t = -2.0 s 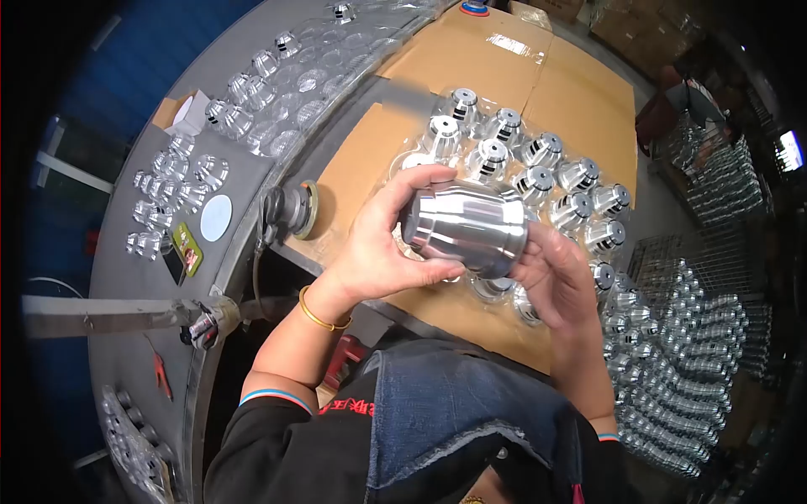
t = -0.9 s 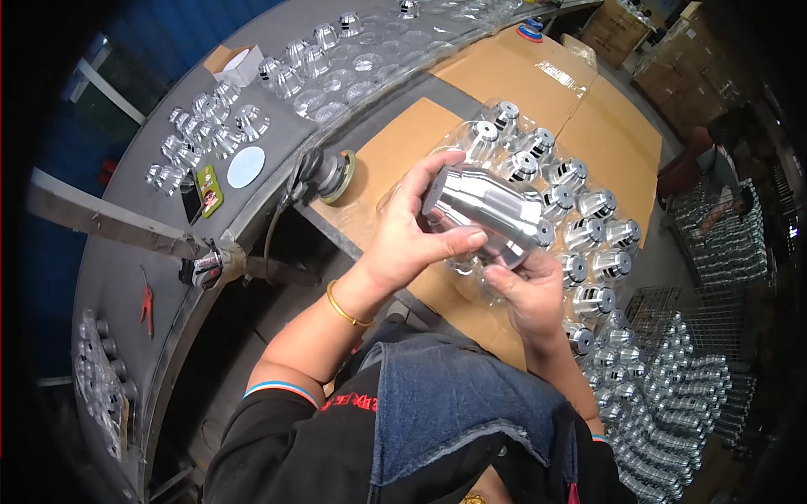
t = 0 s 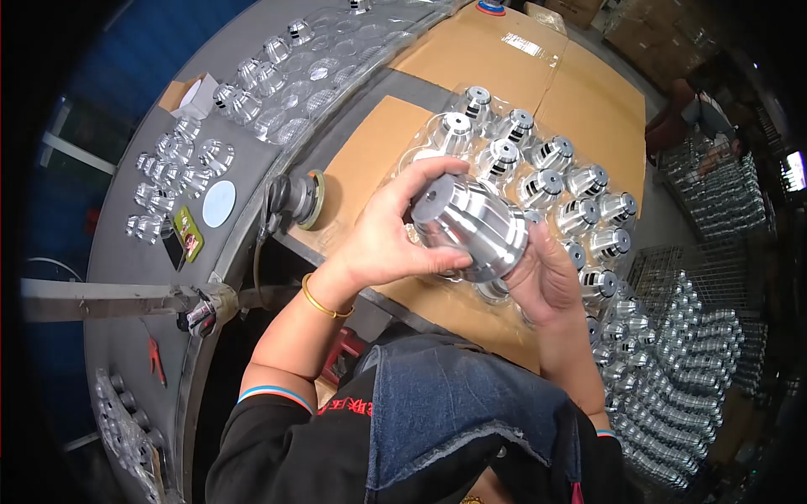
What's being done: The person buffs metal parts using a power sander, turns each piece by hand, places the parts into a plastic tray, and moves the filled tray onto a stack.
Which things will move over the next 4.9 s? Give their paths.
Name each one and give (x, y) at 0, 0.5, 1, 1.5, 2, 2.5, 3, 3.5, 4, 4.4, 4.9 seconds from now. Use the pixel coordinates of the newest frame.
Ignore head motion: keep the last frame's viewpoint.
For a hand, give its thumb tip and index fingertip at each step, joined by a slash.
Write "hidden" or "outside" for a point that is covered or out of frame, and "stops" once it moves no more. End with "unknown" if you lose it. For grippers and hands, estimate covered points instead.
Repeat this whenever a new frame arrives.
shiny bell-shaped metal part: (472, 228) (480, 221) (465, 243) (458, 240) (454, 238) (435, 245) (406, 258) (353, 196) (312, 198) (304, 195) (331, 193)
pneumatic orbital sander: (295, 199) (295, 199) (295, 199) (295, 199) (295, 199) (295, 199) (295, 199) (294, 194) (273, 228) (276, 219) (277, 213)
left hand: (467, 261)/(458, 164) (443, 177)/(458, 154) (417, 203)/(447, 171) (395, 194)/(436, 165) (372, 173)/(425, 163) (377, 161)/(432, 172) (405, 197)/(420, 202) (291, 213)/(286, 170) (270, 252)/(260, 211) (269, 245)/(267, 208) (271, 237)/(267, 200)
right hand: (536, 223)/(498, 212) (465, 286)/(467, 260) (507, 284)/(481, 234) (469, 308)/(469, 256) (445, 305)/(450, 285) (480, 290)/(457, 238) (457, 217)/(402, 215) (384, 171)/(356, 169) (327, 180)/(311, 187) (320, 187)/(300, 202) (343, 169)/(328, 176)

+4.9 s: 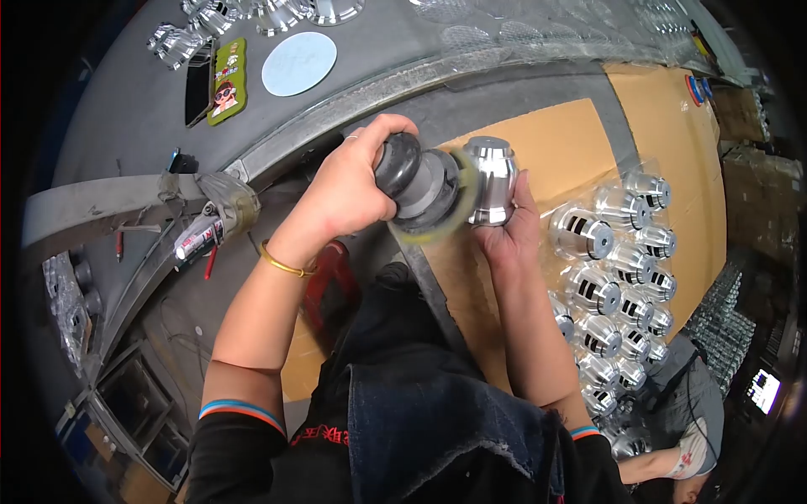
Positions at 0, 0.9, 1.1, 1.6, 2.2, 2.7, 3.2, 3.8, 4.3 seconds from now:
shiny bell-shaped metal part: (488, 181) (495, 178) (490, 177) (484, 153) (495, 169) (500, 180) (495, 170) (500, 173) (504, 170)
pneumatic orbital sander: (424, 184) (432, 201) (435, 206) (463, 211) (446, 183) (440, 160) (453, 175) (438, 178) (453, 175)
left hand: (382, 203)/(409, 138) (385, 212)/(422, 156) (390, 216)/(425, 156) (409, 228)/(457, 159) (396, 201)/(438, 136) (403, 183)/(419, 120) (410, 200)/(457, 138) (394, 202)/(429, 146) (407, 200)/(463, 151)
right hand: (528, 172)/(499, 157) (533, 171)/(507, 156) (529, 173)/(498, 156) (496, 177)/(455, 162) (526, 164)/(493, 146) (535, 170)/(512, 156) (521, 163)/(493, 150) (537, 168)/(510, 152) (533, 162)/(504, 147)

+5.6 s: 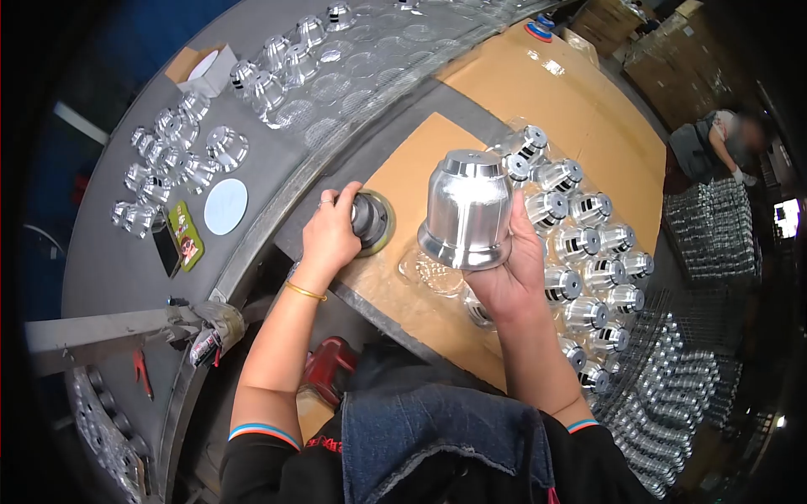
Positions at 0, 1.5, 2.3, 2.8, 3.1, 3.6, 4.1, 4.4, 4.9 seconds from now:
shiny bell-shaped metal part: (468, 210) (531, 281) (454, 266) (444, 264) stops
pneumatic orbital sander: (366, 220) (363, 234) (363, 234) (354, 216) (270, 302) (289, 363) (314, 420) (330, 450) (354, 385)
left hand: (344, 231)/(357, 187) (525, 353)/(521, 232) (463, 289)/(468, 246) (344, 226)/(336, 177) (279, 311)/(212, 307) outside (354, 450)/(316, 444) (344, 477)/(280, 447) (365, 373)/(308, 325)
right hand: (518, 192)/(486, 174) (596, 325)/(577, 291) (553, 301)/(546, 280) (499, 303)/(487, 288) (375, 364)/(358, 366) (343, 432)/(336, 443) outside (376, 477)/(349, 462) (412, 399)/(383, 406)

